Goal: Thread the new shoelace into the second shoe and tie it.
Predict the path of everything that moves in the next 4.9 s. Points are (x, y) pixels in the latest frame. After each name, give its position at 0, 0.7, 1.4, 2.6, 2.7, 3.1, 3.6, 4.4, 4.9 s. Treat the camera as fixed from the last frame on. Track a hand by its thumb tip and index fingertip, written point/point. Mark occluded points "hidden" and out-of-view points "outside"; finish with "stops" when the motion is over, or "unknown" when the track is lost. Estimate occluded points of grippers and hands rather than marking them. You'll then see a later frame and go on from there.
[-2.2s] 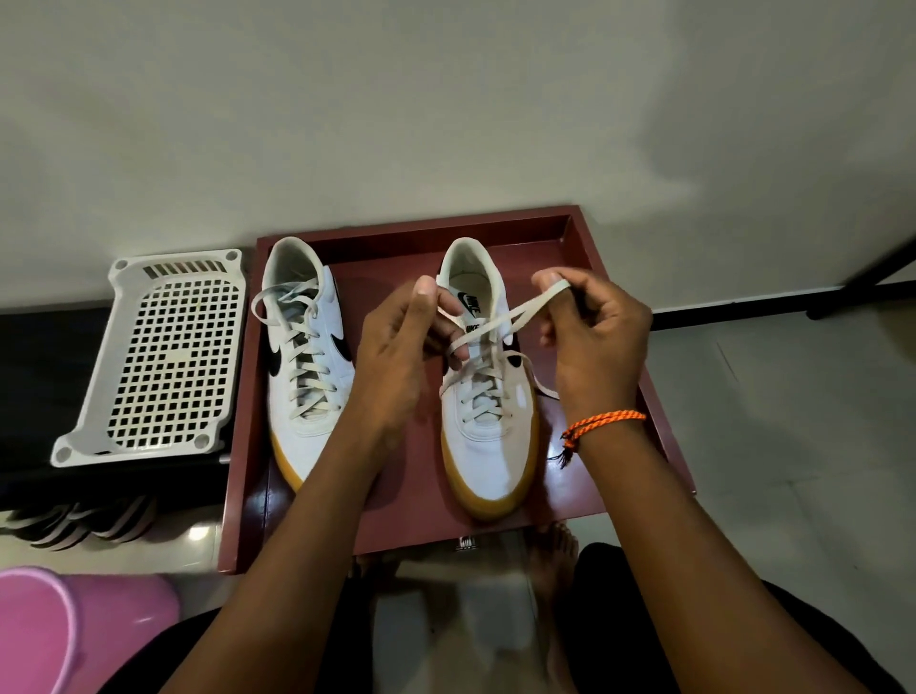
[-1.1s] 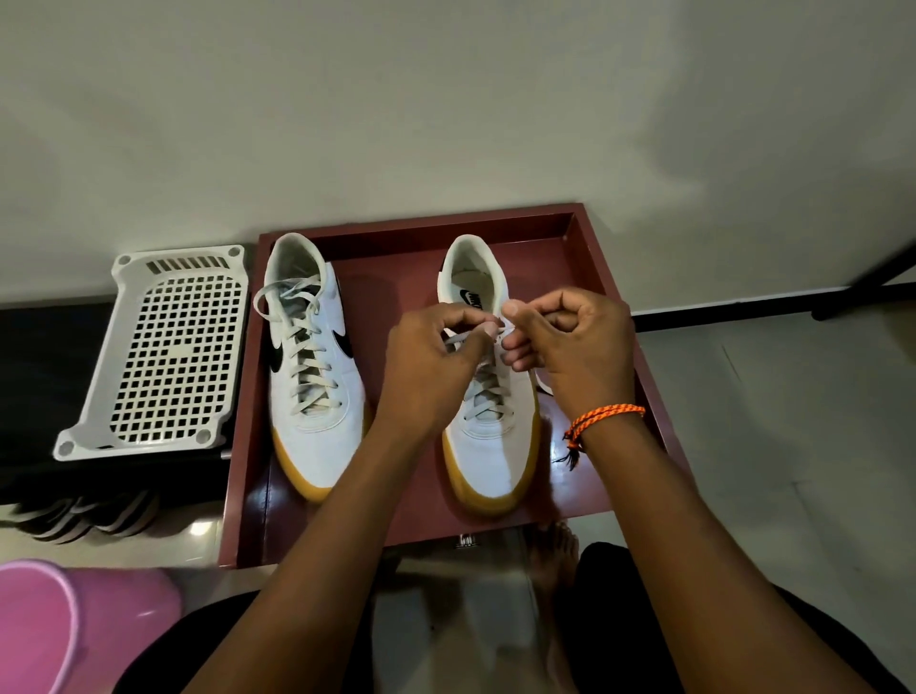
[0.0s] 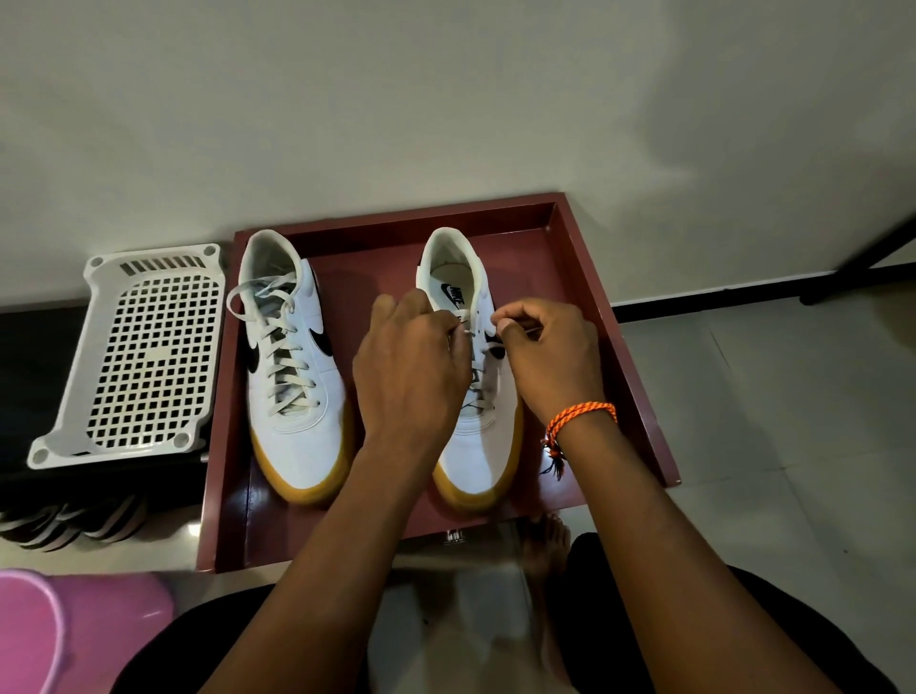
left hand: (456, 321)/(443, 317) (461, 329)/(463, 330) (482, 342)/(469, 327) (484, 352)/(473, 331) (484, 352)/(470, 331) (472, 354)/(473, 334) (471, 351)/(473, 337) (467, 352)/(470, 341) (486, 353)/(470, 335)
right hand: (510, 319)/(493, 314) (497, 344)/(481, 330) (496, 340)/(482, 345) (518, 287)/(514, 289) (522, 309)/(517, 300) (488, 324)/(489, 338) (480, 326)/(484, 340) (471, 317)/(487, 347) (524, 287)/(514, 306)

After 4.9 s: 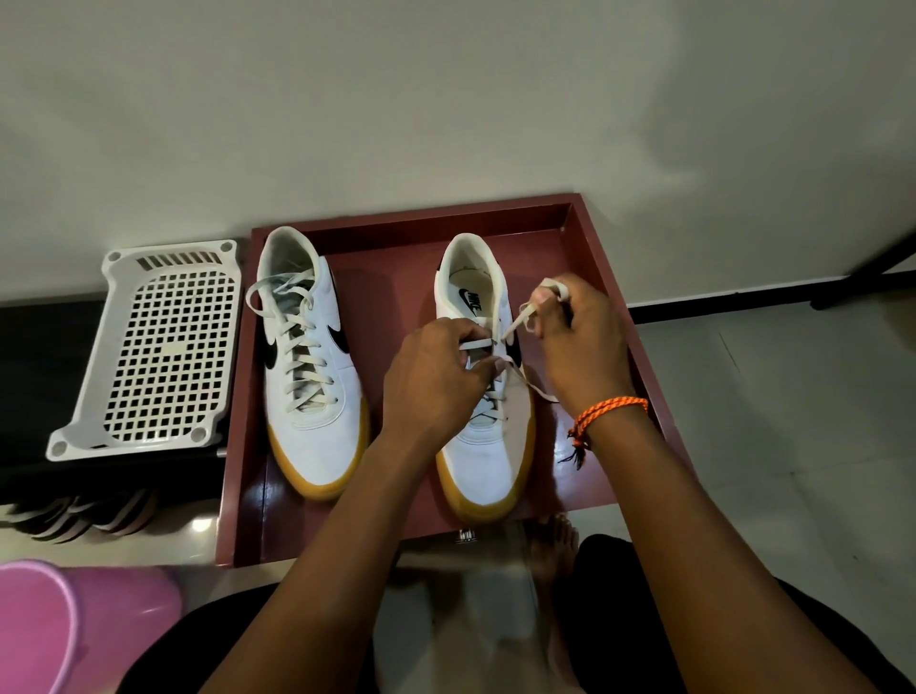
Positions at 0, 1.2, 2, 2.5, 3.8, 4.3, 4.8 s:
white shoelace: (501, 345) (523, 346) (473, 338) (459, 341) (480, 348) (476, 342) (485, 335)
left hand: (504, 353)/(487, 335) (509, 371)/(506, 343) (412, 295)/(425, 294) (407, 289)/(419, 282) (441, 312)/(449, 320) (479, 333)/(491, 342) (410, 311)/(425, 317)
right hand: (543, 287)/(534, 305) (571, 328)/(593, 286) (493, 342)/(491, 328) (470, 350)/(464, 362) (549, 309)/(525, 316) (473, 305)/(471, 300) (499, 305)/(497, 302)

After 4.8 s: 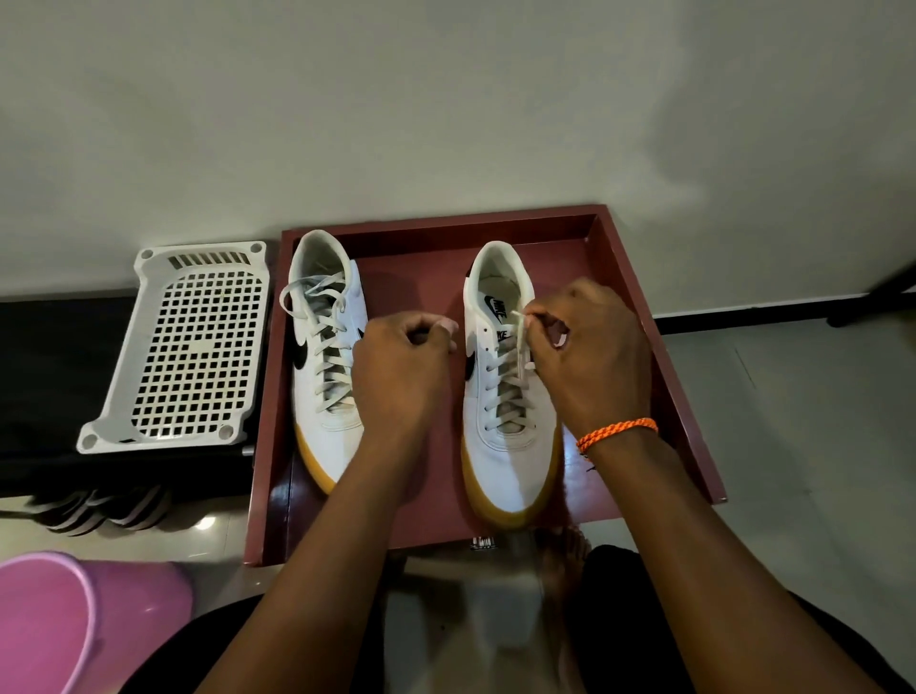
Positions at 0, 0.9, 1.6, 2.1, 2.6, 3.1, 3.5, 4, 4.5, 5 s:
white shoelace: (517, 343) (496, 355) (493, 357) (493, 354) stops
left hand: (443, 317)/(457, 323) (465, 340)/(473, 336) (466, 346)/(475, 335) (470, 347)/(479, 336) (473, 348)/(480, 336) (479, 336)/(479, 341) (425, 295)/(434, 301) (478, 330)/(474, 343) (427, 295)/(434, 303) (470, 325)/(476, 340)
right hand: (533, 314)/(529, 311) (510, 352)/(510, 357) (505, 353)/(499, 354) (502, 355)/(497, 356) (508, 355)/(499, 356) (506, 349)/(501, 352) stops

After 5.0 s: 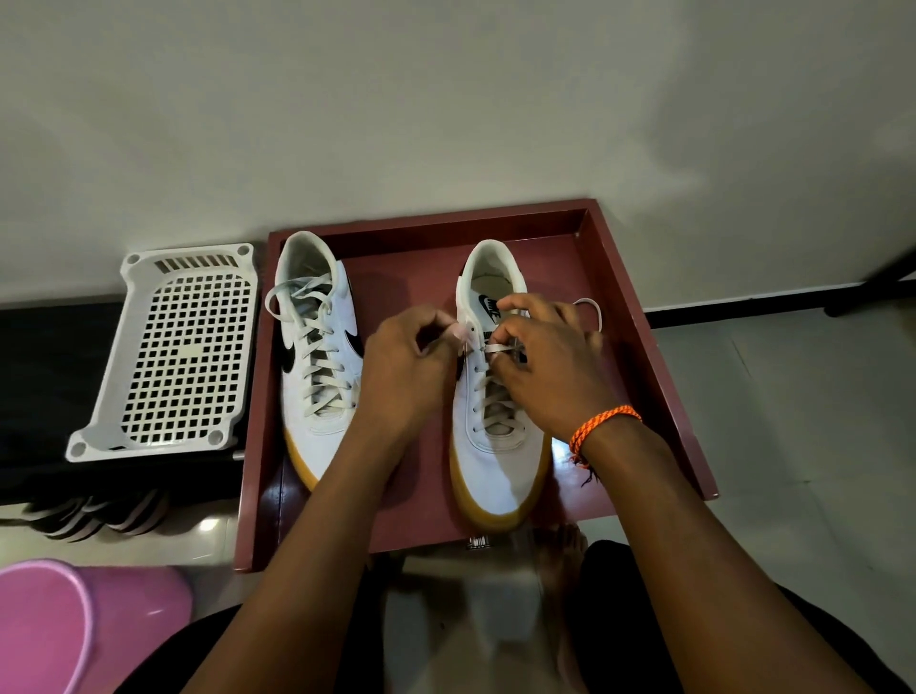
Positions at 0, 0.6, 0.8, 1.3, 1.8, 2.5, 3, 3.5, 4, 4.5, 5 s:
white shoelace: (482, 348) (476, 344) (481, 351) (470, 352) (479, 351) (529, 343) (505, 359) (505, 344) (499, 339) (499, 341) (496, 347)
left hand: (458, 325)/(464, 339) (393, 282)/(404, 293) (423, 299)/(425, 300) (436, 311)/(446, 329) (417, 310)/(422, 317) (520, 350)/(520, 331) (475, 298)/(482, 296) (473, 296)/(481, 291) (477, 303)/(483, 298) (474, 301)/(483, 298) (491, 313)/(497, 306)
right hand: (499, 353)/(492, 348) (497, 354)/(491, 346) (493, 361)/(491, 351) (481, 366)/(489, 355) (493, 363)/(493, 309) (539, 334)/(543, 330) (539, 351)/(518, 379) (539, 353)/(535, 365) (527, 345)/(524, 360) (521, 349)/(514, 364) (513, 307)/(489, 292)

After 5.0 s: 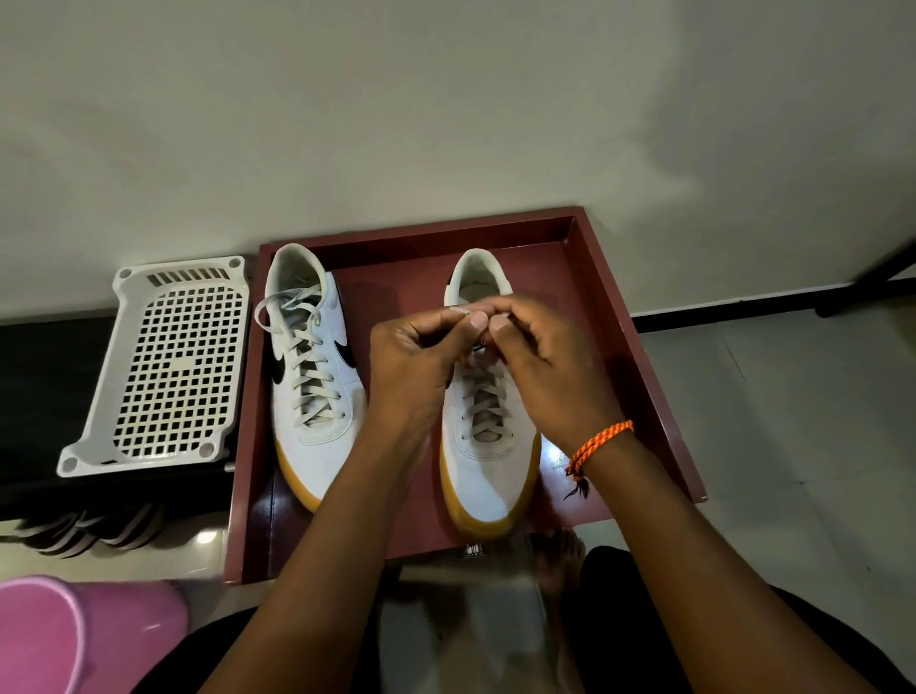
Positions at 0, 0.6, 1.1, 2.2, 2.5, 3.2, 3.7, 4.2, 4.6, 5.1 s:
white shoelace: (482, 355) (482, 344) (473, 358) (473, 355) (475, 353) (473, 350) (474, 347) (465, 347) (475, 349) (466, 348)
left hand: (477, 322)/(483, 315) (459, 324)/(468, 320) (442, 338)/(447, 340) (443, 355)/(456, 332) (450, 351)/(459, 329) (446, 325)/(450, 329) (456, 330)/(453, 339) (412, 302)/(425, 310) (446, 320)/(450, 330) (414, 309)/(422, 315)
right hand: (498, 316)/(475, 301) (495, 322)/(491, 316) (489, 342)/(490, 339) (475, 352)/(465, 345) (482, 351)/(467, 340) (485, 350)/(480, 349) stops

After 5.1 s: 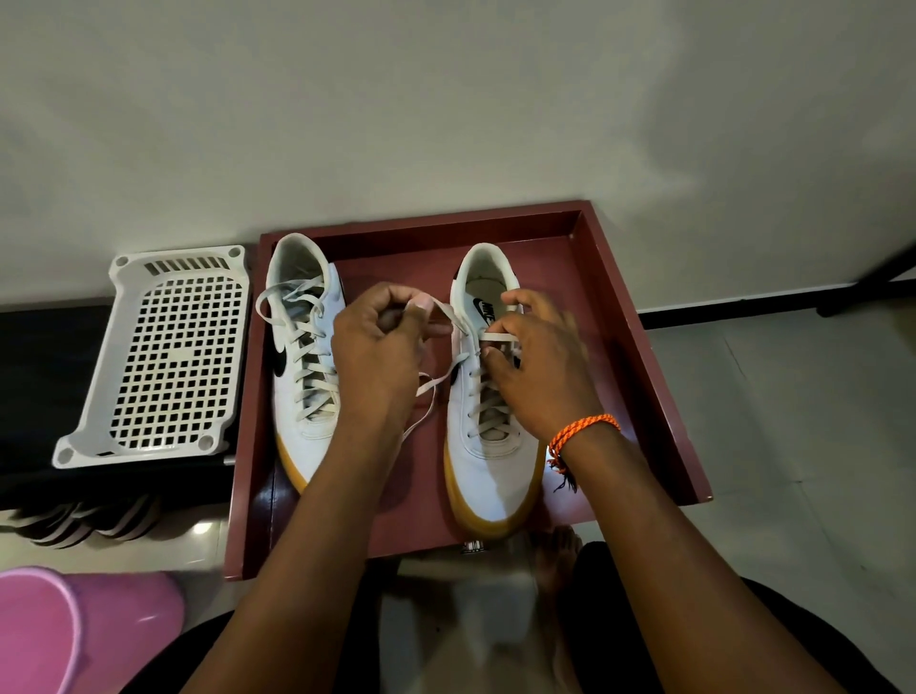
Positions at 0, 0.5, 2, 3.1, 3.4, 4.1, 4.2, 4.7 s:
white shoelace: (471, 343) (482, 344) (457, 360) (504, 302) (494, 329) (483, 326) (483, 325) (480, 332)
left hand: (419, 303)/(427, 309) (465, 319)/(458, 339) (415, 320)/(446, 325) (455, 320)/(471, 298) (468, 324)/(473, 295) (423, 318)/(439, 291) (440, 305)/(465, 297) (429, 298)/(448, 292)
right hand: (491, 351)/(485, 340) (491, 354)/(486, 336) (466, 360)/(458, 349) (609, 273)/(603, 265) (571, 344)/(569, 294) (510, 300)/(504, 332) (506, 305)/(502, 334) (497, 315)/(499, 338)

